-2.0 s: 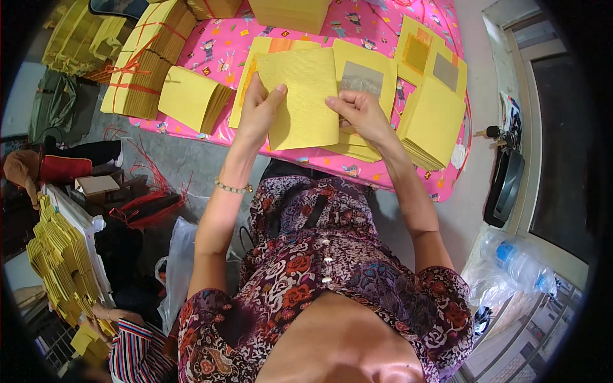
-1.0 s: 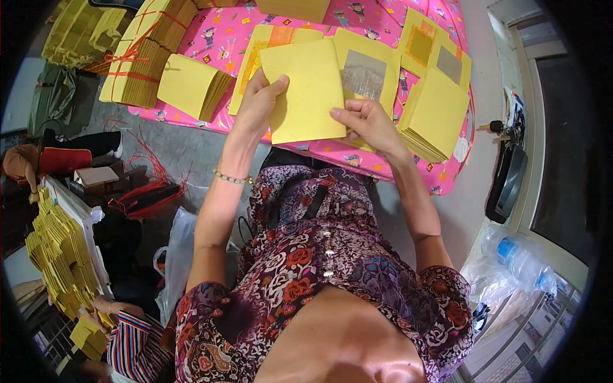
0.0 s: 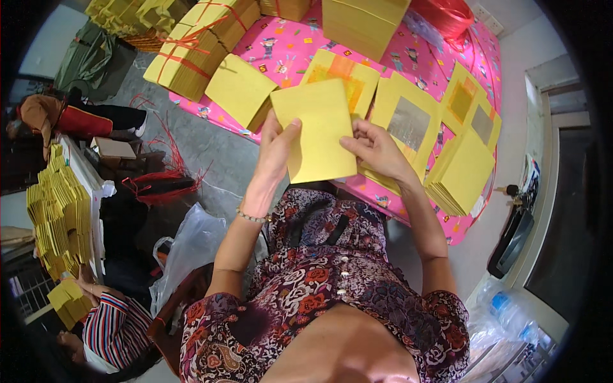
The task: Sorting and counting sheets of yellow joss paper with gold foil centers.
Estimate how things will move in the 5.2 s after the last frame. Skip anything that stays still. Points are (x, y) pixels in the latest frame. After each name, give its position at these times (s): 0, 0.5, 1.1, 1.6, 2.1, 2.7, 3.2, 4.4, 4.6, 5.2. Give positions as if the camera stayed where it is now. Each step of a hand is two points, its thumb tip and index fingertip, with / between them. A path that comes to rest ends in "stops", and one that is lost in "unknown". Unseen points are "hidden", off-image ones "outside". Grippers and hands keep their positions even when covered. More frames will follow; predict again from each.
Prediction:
yellow gold-foil joss paper sheets: (316, 130) (238, 87) (240, 89) (244, 88) stops
yellow gold-foil joss paper sheets: (343, 75) (343, 75) (343, 75) (343, 75) (343, 75) (343, 75) (333, 106) (338, 97) (344, 89) (362, 113)
left hand: (300, 119)/(296, 101) (221, 86)/(216, 82) (227, 87)/(216, 85) (233, 87)/(218, 89) (232, 89)/(213, 81) (238, 91)/(234, 78) (304, 143)/(309, 127) (308, 133)/(314, 120) (305, 116)/(315, 106) (337, 122)/(329, 102)
right hand: (345, 135)/(346, 142) (259, 75)/(272, 78) (260, 78)/(272, 76) (265, 80)/(275, 74) (263, 80)/(277, 74) (336, 143)/(343, 130) (338, 152)/(345, 148) (344, 139)/(350, 137) (355, 126)/(374, 107) (360, 132)/(362, 104)

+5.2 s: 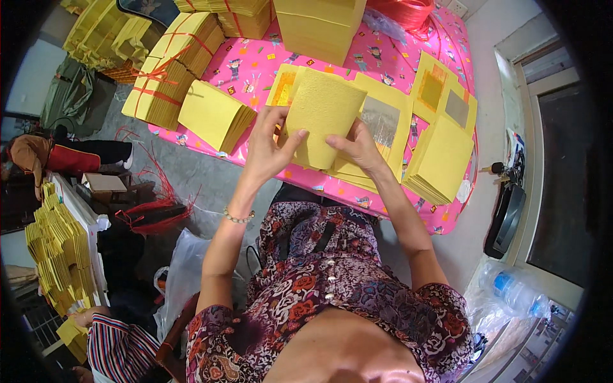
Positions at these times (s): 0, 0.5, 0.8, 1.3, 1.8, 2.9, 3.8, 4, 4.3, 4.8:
yellow gold-foil joss paper sheets: (322, 120) (327, 127) (330, 123) (331, 124) (331, 119) (324, 121) (327, 125) (326, 124) (329, 128) (342, 130)
left hand: (303, 132)/(294, 114) (313, 123)/(310, 102) (318, 112)/(320, 102) (321, 111)/(325, 107) (318, 126)/(314, 104) (316, 112)/(311, 103) (317, 121)/(311, 100) (313, 122)/(307, 99) (315, 125)/(308, 101) (331, 130)/(324, 110)
right hand: (328, 139)/(328, 110) (335, 136)/(334, 115) (343, 116)/(338, 105) (345, 116)/(339, 107) (337, 132)/(340, 111) unknown

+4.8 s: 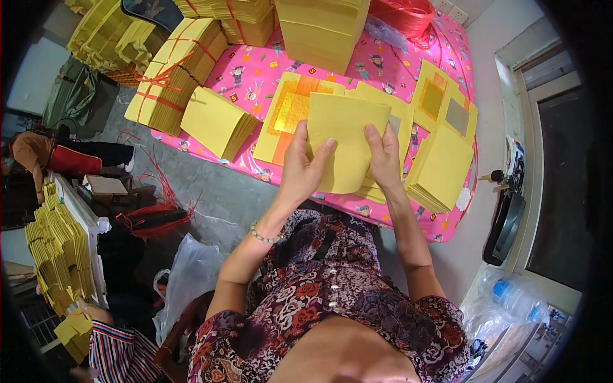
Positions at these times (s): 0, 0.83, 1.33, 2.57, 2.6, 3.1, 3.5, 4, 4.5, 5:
yellow gold-foil joss paper sheets: (345, 141) (334, 140) (337, 140) (336, 163) (335, 164) (317, 161) (288, 156) (206, 125) stops
left hand: (334, 141)/(327, 120) (315, 120)/(316, 111) (316, 121)/(319, 115) (313, 147)/(309, 126) (313, 148)/(309, 127) (299, 146)/(296, 125) (283, 144)/(276, 125) (207, 121)/(203, 117) stops
right hand: (369, 127)/(362, 111) (346, 116)/(339, 131) (343, 130)/(336, 145) (354, 124)/(347, 138) (354, 124)/(347, 137) (336, 150)/(338, 163) (325, 160)/(327, 168) (249, 111)/(261, 112) (236, 107)/(249, 104) (239, 111)/(251, 105)

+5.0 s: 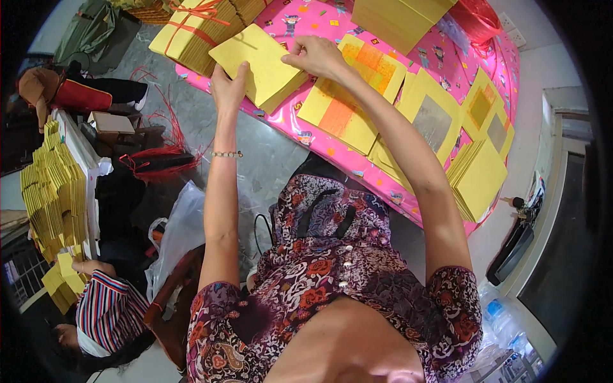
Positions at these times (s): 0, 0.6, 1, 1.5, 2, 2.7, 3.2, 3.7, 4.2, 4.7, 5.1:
yellow gold-foil joss paper sheets: (256, 64) (257, 63) (261, 63) (269, 67) stops
yellow gold-foil joss paper sheets: (349, 99) (349, 99) (349, 99) (349, 99) (349, 99) (360, 93) (360, 91) (364, 86) (379, 95) (388, 111) (388, 118)
left hand: (245, 64)/(234, 61) (248, 66)/(230, 65) (247, 65)/(217, 54) (262, 56)/(256, 38) (278, 59)/(261, 40) (327, 128)/(331, 108) (323, 130)/(330, 114) (326, 121)/(334, 109) (344, 108)/(351, 97) (362, 114)/(350, 87) (374, 110)/(372, 86)
right hand: (285, 61)/(299, 57) (288, 63)/(306, 63) (287, 64)/(305, 58) (346, 97)/(356, 93) (356, 148)/(364, 133) (359, 138)/(364, 137) (360, 135)/(363, 138) (365, 130)/(370, 131) (386, 120)/(400, 86) (387, 130)/(395, 97) (388, 132)/(397, 100)

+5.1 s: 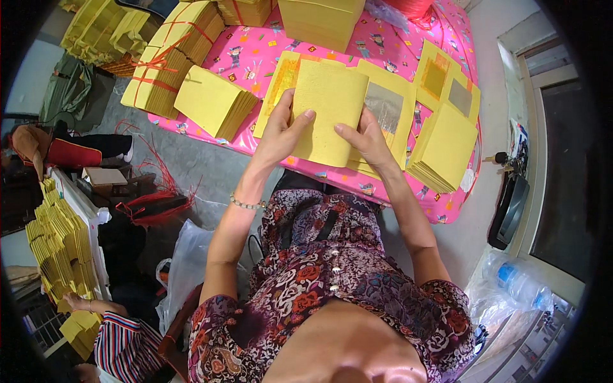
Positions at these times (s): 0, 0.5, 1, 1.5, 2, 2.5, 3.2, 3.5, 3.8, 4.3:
yellow gold-foil joss paper sheets: (328, 114) (329, 109) (331, 110) (341, 109) (345, 115) (336, 106) (332, 120) (326, 116) (327, 110) (322, 105)
left hand: (314, 112)/(310, 90) (316, 99)/(317, 90) (321, 105)/(320, 93) (327, 112)/(321, 90) (329, 116)/(324, 96) (325, 99)/(324, 87) (322, 109)/(322, 95) (316, 108)/(315, 95) (314, 104)/(315, 96) (310, 99)/(311, 92)
right hand: (335, 127)/(339, 96) (341, 108)/(340, 94) (341, 113)/(342, 96) (348, 117)/(348, 99) (360, 107)/(355, 97) (356, 85)/(344, 85) (362, 82)/(358, 98) (350, 101)/(349, 120) (342, 116)/(343, 132) (338, 122)/(343, 141)

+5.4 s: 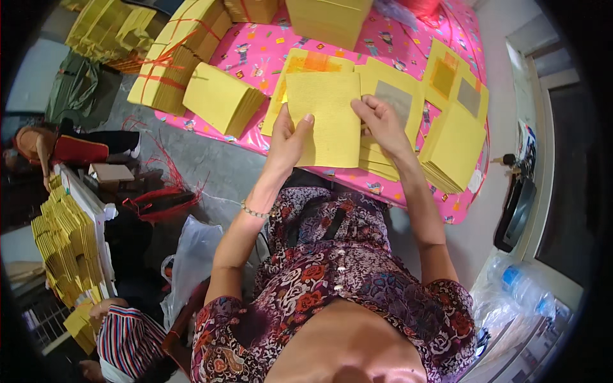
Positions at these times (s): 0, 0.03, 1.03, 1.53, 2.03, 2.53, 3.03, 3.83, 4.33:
yellow gold-foil joss paper sheets: (325, 120) (319, 116) (213, 96) (217, 97) (217, 95) (214, 99) stops
yellow gold-foil joss paper sheets: (306, 65) (306, 65) (306, 65) (306, 65) (306, 65) (306, 65) (306, 99) stops
left hand: (311, 115)/(306, 94) (306, 114)/(302, 94) (209, 99)/(201, 98) (213, 99)/(200, 100) (220, 101)/(195, 103) (210, 102)/(192, 98) (273, 127)/(268, 109) (287, 141)/(286, 125) (287, 141)/(286, 125)
right hand: (353, 102)/(349, 112) (349, 107)/(346, 115) (234, 85)/(249, 79) (239, 89)/(257, 82) (244, 89)/(263, 82) (310, 128)/(318, 117) (323, 147)/(329, 141) (323, 136)/(330, 138) (324, 135)/(330, 137)

